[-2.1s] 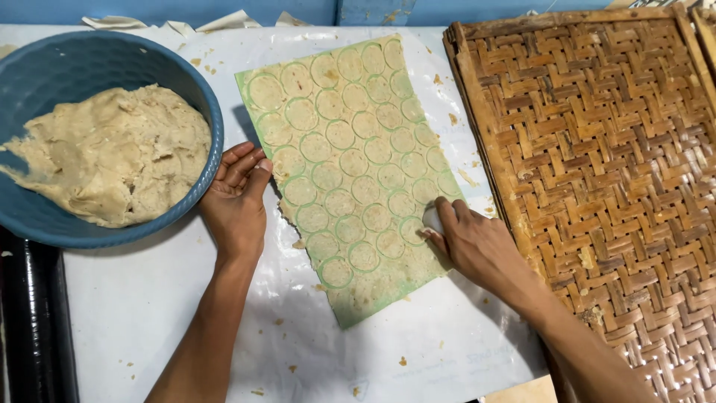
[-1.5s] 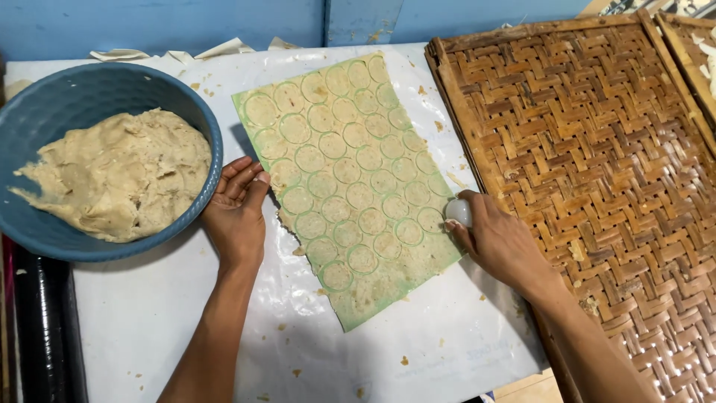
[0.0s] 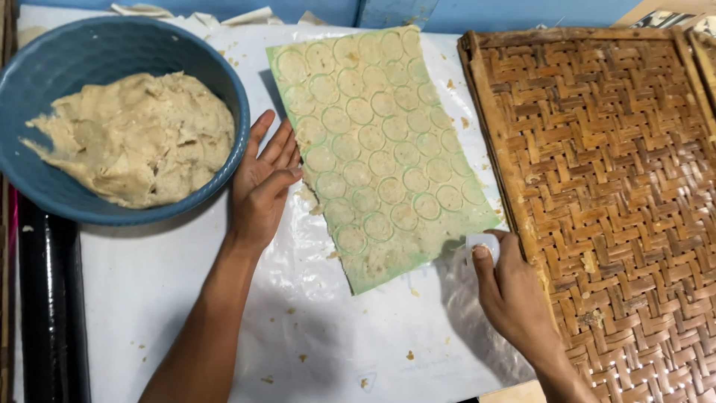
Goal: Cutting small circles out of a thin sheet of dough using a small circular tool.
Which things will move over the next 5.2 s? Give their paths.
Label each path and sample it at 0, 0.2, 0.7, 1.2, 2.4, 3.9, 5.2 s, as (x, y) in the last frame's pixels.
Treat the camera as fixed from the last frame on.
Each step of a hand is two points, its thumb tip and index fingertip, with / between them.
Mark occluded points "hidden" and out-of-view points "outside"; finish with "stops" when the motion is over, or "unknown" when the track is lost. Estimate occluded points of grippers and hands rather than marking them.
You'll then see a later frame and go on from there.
small white round cutter: (481, 247) (403, 271) (366, 268) (400, 257) (428, 249) (439, 239) (457, 224)
right hand: (482, 247)/(488, 241) (390, 286)/(413, 248) (355, 280)/(370, 246) (387, 271)/(402, 237) (416, 260)/(431, 226) (440, 248)/(442, 221) (459, 231)/(468, 211)

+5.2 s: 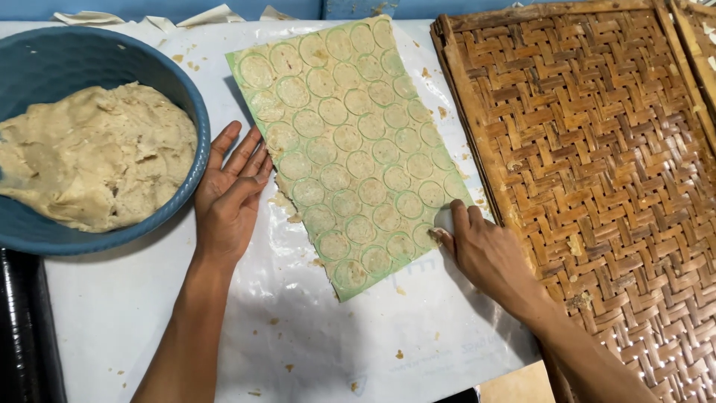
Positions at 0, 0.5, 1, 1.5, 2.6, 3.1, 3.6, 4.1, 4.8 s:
small white round cutter: (446, 221) (485, 207) (459, 207) (408, 238) (241, 358) stops
dough scraps: (283, 204) (283, 204) (283, 204) (283, 204) (283, 204) (242, 186) (252, 203) (252, 211) (42, 183)
left hand: (264, 180)/(238, 123) (265, 176)/(239, 122) (265, 178)/(238, 123) (252, 167)/(236, 125) outside outside outside outside outside
right hand: (447, 230)/(454, 209) (480, 220)/(494, 195) (460, 216)/(471, 197) (407, 265)/(424, 224) (277, 200)/(256, 182) (240, 201)/(234, 192) (240, 214)/(243, 205) (262, 244)/(242, 219) (54, 212)/(22, 207)

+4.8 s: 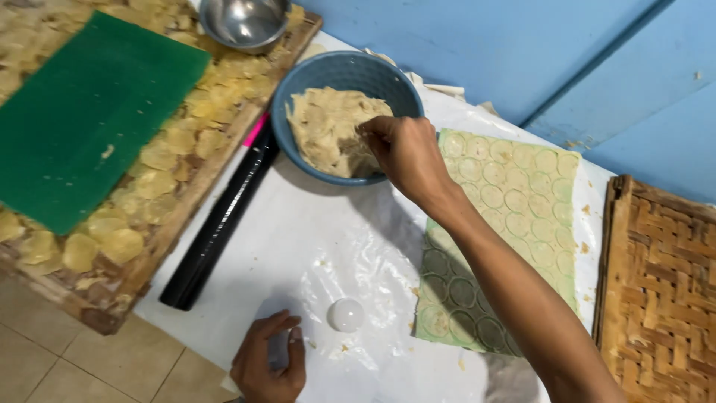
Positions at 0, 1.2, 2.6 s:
green sheet with thin dough: (500, 238) (500, 238) (495, 263)
left hand: (294, 332)/(285, 316) (386, 294)/(389, 263) (432, 231)/(442, 222)
right hand: (374, 141)/(364, 132) (546, 222)/(576, 206) (591, 331)/(596, 312)

